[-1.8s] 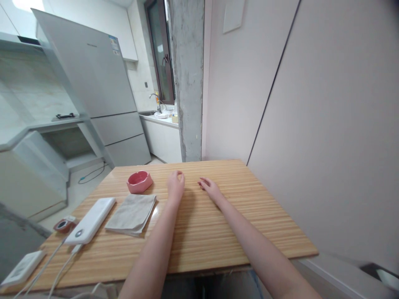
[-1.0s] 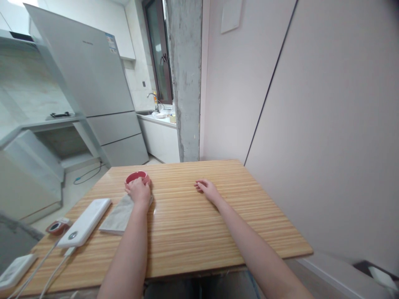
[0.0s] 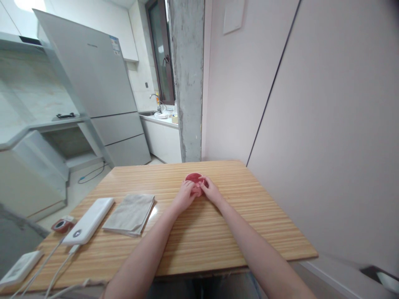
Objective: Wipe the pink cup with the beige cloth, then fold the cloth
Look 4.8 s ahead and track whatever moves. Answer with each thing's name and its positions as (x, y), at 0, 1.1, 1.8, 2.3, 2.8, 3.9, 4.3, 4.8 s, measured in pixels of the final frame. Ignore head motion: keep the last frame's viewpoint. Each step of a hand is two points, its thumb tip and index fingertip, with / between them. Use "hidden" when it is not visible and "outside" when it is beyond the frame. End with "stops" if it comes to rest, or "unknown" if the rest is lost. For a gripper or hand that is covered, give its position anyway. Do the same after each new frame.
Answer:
pink cup: (195, 183) (194, 185) (196, 185) (192, 181) (187, 174) (191, 175) stops
beige cloth: (130, 213) (144, 213) (218, 171) (199, 180) (196, 178) (201, 178) stops
left hand: (197, 193)/(197, 194) (137, 208)/(131, 207) (185, 178)/(184, 179) (187, 180)/(189, 185) (189, 176)/(184, 175) (197, 179)/(182, 170) (194, 180)/(182, 169) (195, 179)/(186, 171)
right hand: (199, 182)/(198, 179) (199, 181)/(199, 176) (216, 172)/(215, 167) (192, 194)/(194, 190) (194, 190)/(189, 186) (195, 187)/(190, 184) stops

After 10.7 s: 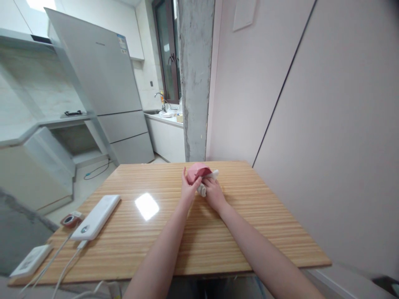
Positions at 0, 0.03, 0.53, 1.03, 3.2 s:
left hand: (200, 178)/(188, 169) (202, 179)/(189, 170) (202, 178)/(188, 170) (201, 177)/(189, 170) (192, 173)/(186, 171)

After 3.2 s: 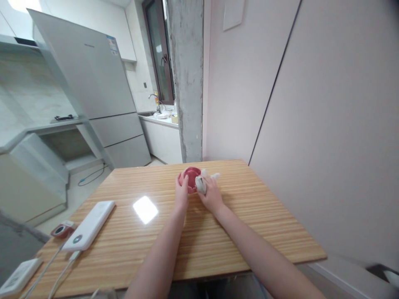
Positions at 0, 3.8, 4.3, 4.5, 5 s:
pink cup: (191, 179) (198, 178) (196, 178) (205, 184) (208, 183)
beige cloth: (203, 181) (211, 181) (216, 179) (218, 178) (220, 178)
left hand: (188, 175)/(182, 173) (186, 174)/(192, 173) (192, 175)/(188, 172) (200, 178)/(197, 177) (200, 178)/(197, 179)
right hand: (197, 190)/(195, 179) (208, 177)/(202, 180) unknown

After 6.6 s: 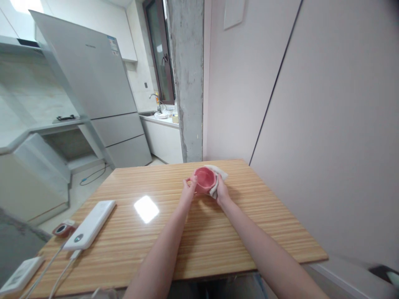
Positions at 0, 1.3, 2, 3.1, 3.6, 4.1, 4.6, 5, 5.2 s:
pink cup: (204, 180) (197, 181) (204, 180) (203, 186) (188, 178) (198, 177) (241, 169) stops
beige cloth: (217, 179) (210, 187) (216, 177) (213, 174) (199, 199) (200, 202) (198, 190) stops
left hand: (197, 177)/(195, 177) (194, 176)/(194, 177) (199, 177)/(194, 175) (196, 178)/(198, 177) (178, 175)/(183, 174) (187, 173)/(194, 174) (214, 209)/(216, 199) (213, 202)/(212, 204) (208, 192)/(208, 195)
right hand: (217, 173)/(209, 175) (209, 176)/(202, 177) (213, 175)/(208, 174) (214, 175)/(209, 175) (198, 183)/(197, 186) (198, 190)/(200, 180) (236, 174)/(243, 173) (235, 176)/(242, 174) (233, 173)/(242, 167)

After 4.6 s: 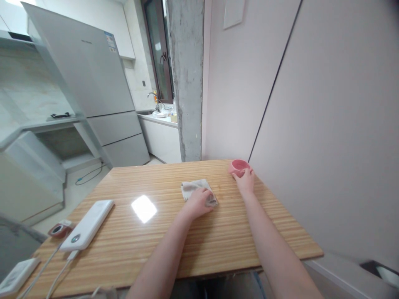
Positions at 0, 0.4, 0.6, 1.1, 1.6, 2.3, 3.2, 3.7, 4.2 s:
left hand: (213, 208)/(215, 198) (211, 202)/(211, 203) (207, 192)/(207, 195) (196, 178)/(193, 181) (170, 183)/(164, 179) (182, 179)/(175, 172) (178, 195)/(178, 184) (179, 196)/(179, 187) (177, 183)/(172, 183)
right hand: (234, 174)/(241, 172) (233, 176)/(240, 173) (231, 173)/(240, 166) (200, 184)/(201, 183) (220, 176)/(222, 172) (218, 184)/(216, 178) (218, 185)/(218, 180) (219, 183)/(217, 177) (202, 187)/(206, 179)

